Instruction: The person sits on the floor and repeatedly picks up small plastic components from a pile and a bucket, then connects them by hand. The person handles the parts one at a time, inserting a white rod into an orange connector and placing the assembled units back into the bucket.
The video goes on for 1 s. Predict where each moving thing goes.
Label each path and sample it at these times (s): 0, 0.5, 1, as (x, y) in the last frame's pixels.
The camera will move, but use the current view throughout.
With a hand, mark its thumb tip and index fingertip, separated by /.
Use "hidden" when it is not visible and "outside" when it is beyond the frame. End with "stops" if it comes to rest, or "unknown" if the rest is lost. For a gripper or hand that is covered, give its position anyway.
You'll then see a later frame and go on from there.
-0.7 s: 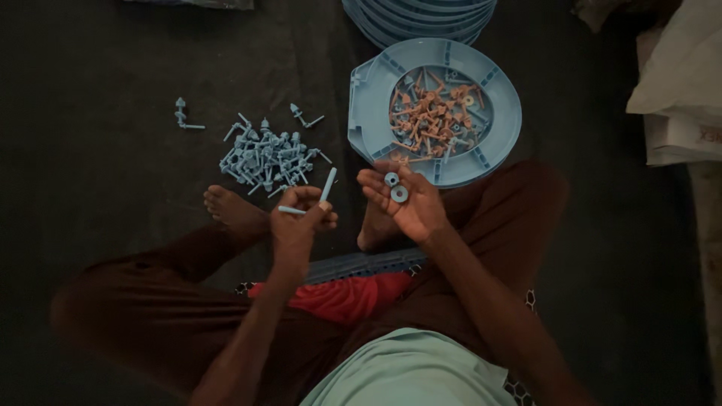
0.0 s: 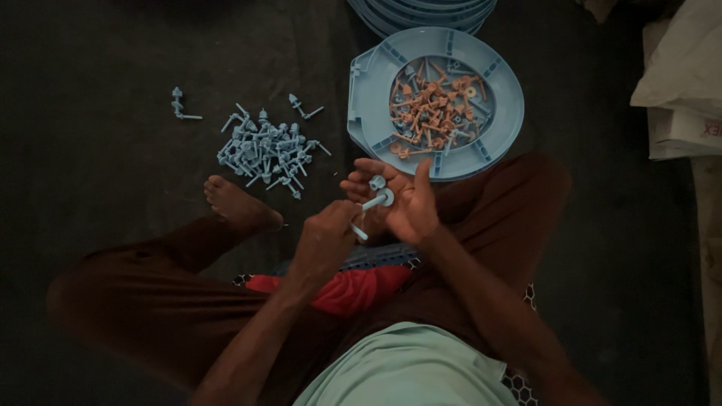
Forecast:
blue L-shaped plastic bolt: (368, 205) (360, 210) (345, 208)
blue plastic washer: (387, 197) (375, 202) (352, 204)
left hand: (359, 220)/(358, 212) (355, 216)/(353, 214) (346, 206)/(347, 205)
right hand: (435, 158)/(360, 164) (408, 166)/(357, 174) (373, 191)/(370, 188)

